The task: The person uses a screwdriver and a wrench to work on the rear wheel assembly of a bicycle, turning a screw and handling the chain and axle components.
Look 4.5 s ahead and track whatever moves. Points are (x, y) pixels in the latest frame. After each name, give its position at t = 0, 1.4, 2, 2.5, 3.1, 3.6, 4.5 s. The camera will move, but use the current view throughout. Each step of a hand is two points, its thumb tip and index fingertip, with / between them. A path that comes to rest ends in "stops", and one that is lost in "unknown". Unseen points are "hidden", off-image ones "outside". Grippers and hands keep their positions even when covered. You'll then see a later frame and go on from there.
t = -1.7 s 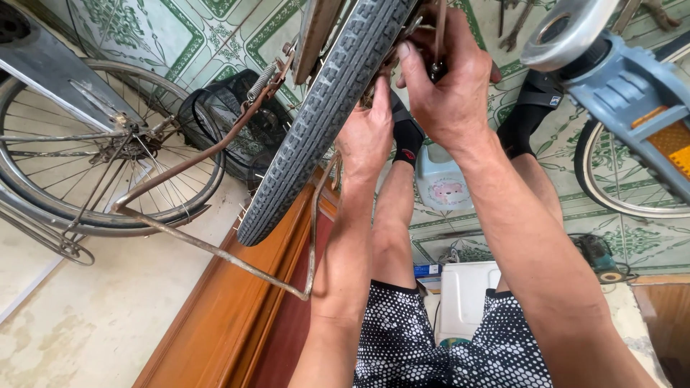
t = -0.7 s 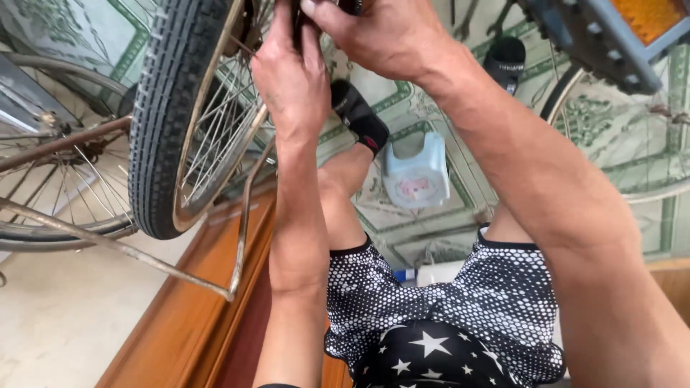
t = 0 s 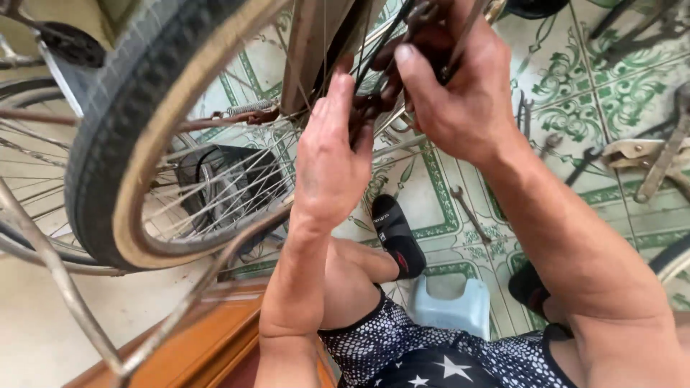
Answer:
screwdriver with red and black handle: hidden (453, 139) (459, 103) (465, 71) (556, 220) (515, 188) (503, 177)
left hand: (365, 132)/(342, 76) (348, 76)/(312, 31) (366, 74)/(333, 17) (369, 62)/(356, 36) (339, 69)/(333, 70) (345, 72)/(338, 75) (350, 76)/(343, 84)
right hand: (406, 46)/(411, 20) (371, 54)/(397, 53) (363, 69)/(386, 72) (460, 127)/(475, 106) (548, 242)/(546, 192) (514, 220)/(562, 221) (508, 217)/(544, 216)

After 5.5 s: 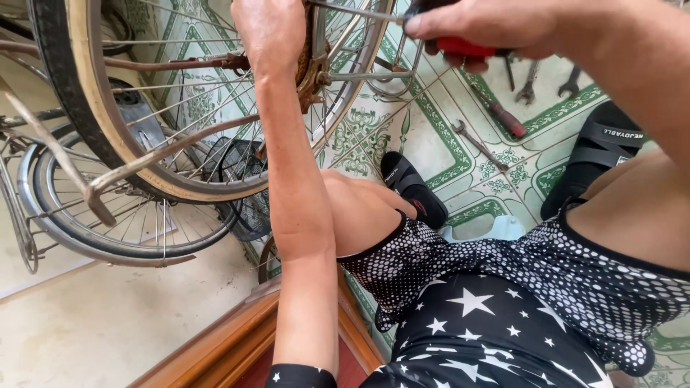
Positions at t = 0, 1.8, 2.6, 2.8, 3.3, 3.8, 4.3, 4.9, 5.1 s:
screwdriver with red and black handle: (412, 22) (412, 25) (410, 29) (410, 34) (412, 29) (410, 31) (405, 36) (397, 27) (405, 23)
left hand: outside/(286, 1) outside outside outside outside outside outside outside outside
right hand: (410, 31)/(432, 50) (413, 41)/(440, 60) (407, 49)/(417, 31) (407, 53)/(409, 30) (407, 40)/(405, 37) (413, 55)/(424, 25) (400, 47)/(395, 33) (410, 57)/(414, 26) (405, 38)/outside

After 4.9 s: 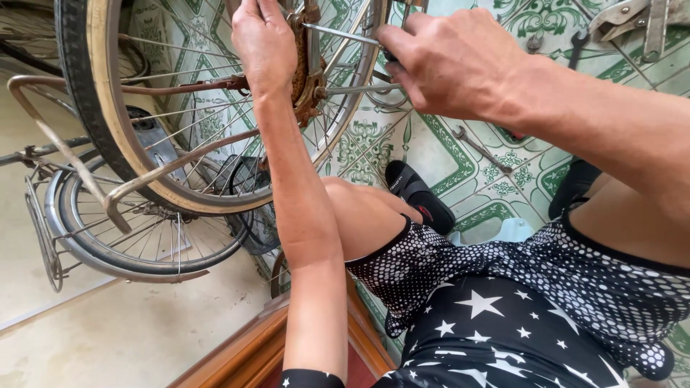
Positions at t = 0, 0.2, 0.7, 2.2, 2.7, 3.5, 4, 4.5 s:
screwdriver with red and black handle: (381, 43) (387, 39) (395, 43) (394, 35) (388, 34) (390, 45) (390, 51) (391, 40)
left hand: outside/(279, 12) outside/(278, 12) outside/(280, 17) (272, 14)/(276, 32) (264, 12)/(275, 26) outside/(276, 27) outside/(271, 4) outside
right hand: (396, 70)/(397, 40) (388, 53)/(386, 15) (389, 61)/(410, 46) (399, 60)/(447, 44) (388, 56)/(424, 36) (389, 65)/(394, 17) (384, 72)/(405, 21) (389, 59)/(415, 27)

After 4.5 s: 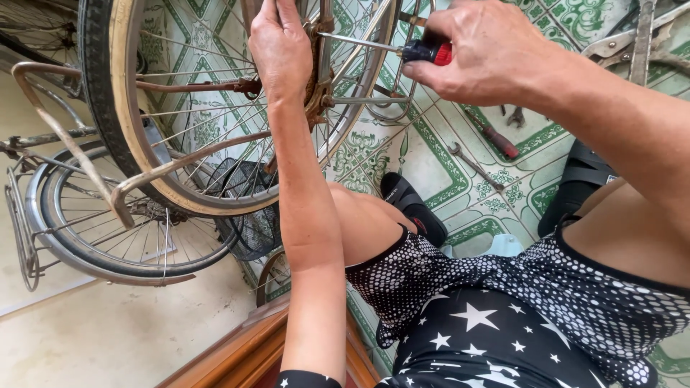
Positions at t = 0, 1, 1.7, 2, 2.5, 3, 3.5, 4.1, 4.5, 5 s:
left hand: outside/(295, 4) outside outside/(297, 4) outside outside outside outside/(311, 3) outside outside/(302, 12) outside/(298, 11)
right hand: (407, 68)/(433, 41) (420, 61)/(444, 40) (408, 49)/(433, 44) (403, 67)/(433, 44) (401, 64)/(440, 43) (406, 56)/(438, 57) (418, 55)/(427, 46) (426, 55)/(450, 57) (424, 62)/(446, 46) (414, 65)/(444, 44)

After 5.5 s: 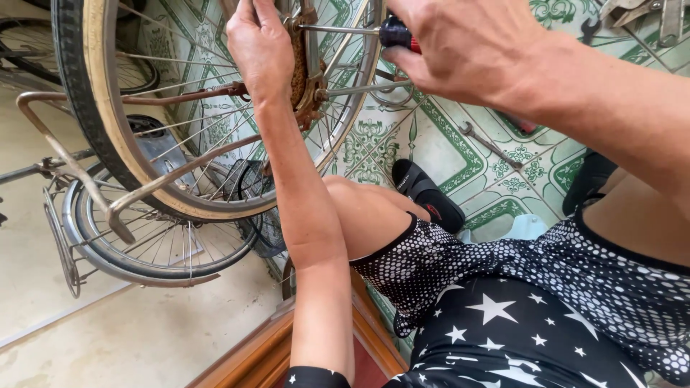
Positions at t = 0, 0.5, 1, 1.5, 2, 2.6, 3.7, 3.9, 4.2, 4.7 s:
screwdriver with red and black handle: (388, 33) (392, 32) (390, 44) (411, 37) (405, 26) (404, 31) (403, 29) (404, 19) (405, 22) (407, 14)
left hand: outside/(276, 8) outside outside outside outside outside outside outside stops
right hand: (391, 56)/(411, 12) (395, 56)/(420, 6) (383, 63)/(405, 35) (410, 61)/(426, 17) (409, 48)/(433, 8) (406, 46)/(442, 29) (406, 52)/(437, 13) (403, 38)/(441, 17) (411, 47)/(436, 8) (416, 29)/outside

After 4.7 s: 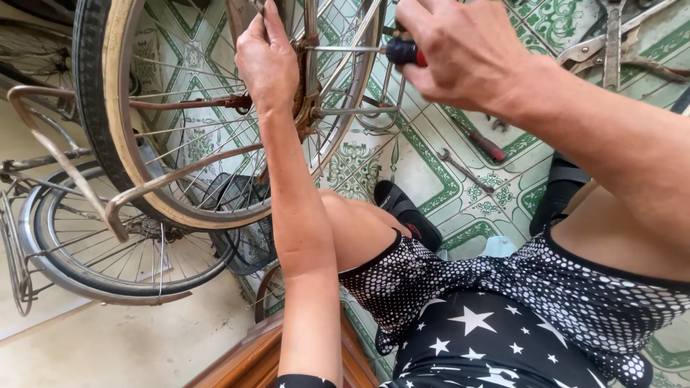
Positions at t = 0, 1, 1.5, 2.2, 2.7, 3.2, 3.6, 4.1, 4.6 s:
screwdriver with red and black handle: (394, 51) (391, 70) (396, 64) (395, 52) (390, 55) (389, 64) (392, 58) stops
left hand: (268, 4)/(283, 26) (267, 1)/(281, 12) (270, 3)/(280, 18) (270, 9)/(280, 22) (272, 5)/(277, 15) (268, 1)/(277, 15) (270, 3)/(282, 23) stops
right hand: (401, 64)/(422, 36) (388, 74)/(410, 58) (399, 76)/(399, 70) (402, 73)/(411, 51) (396, 79)/(414, 52) (396, 84)/(420, 62) (401, 75)/(421, 53) (391, 81)/(420, 59) (393, 76)/(418, 56)

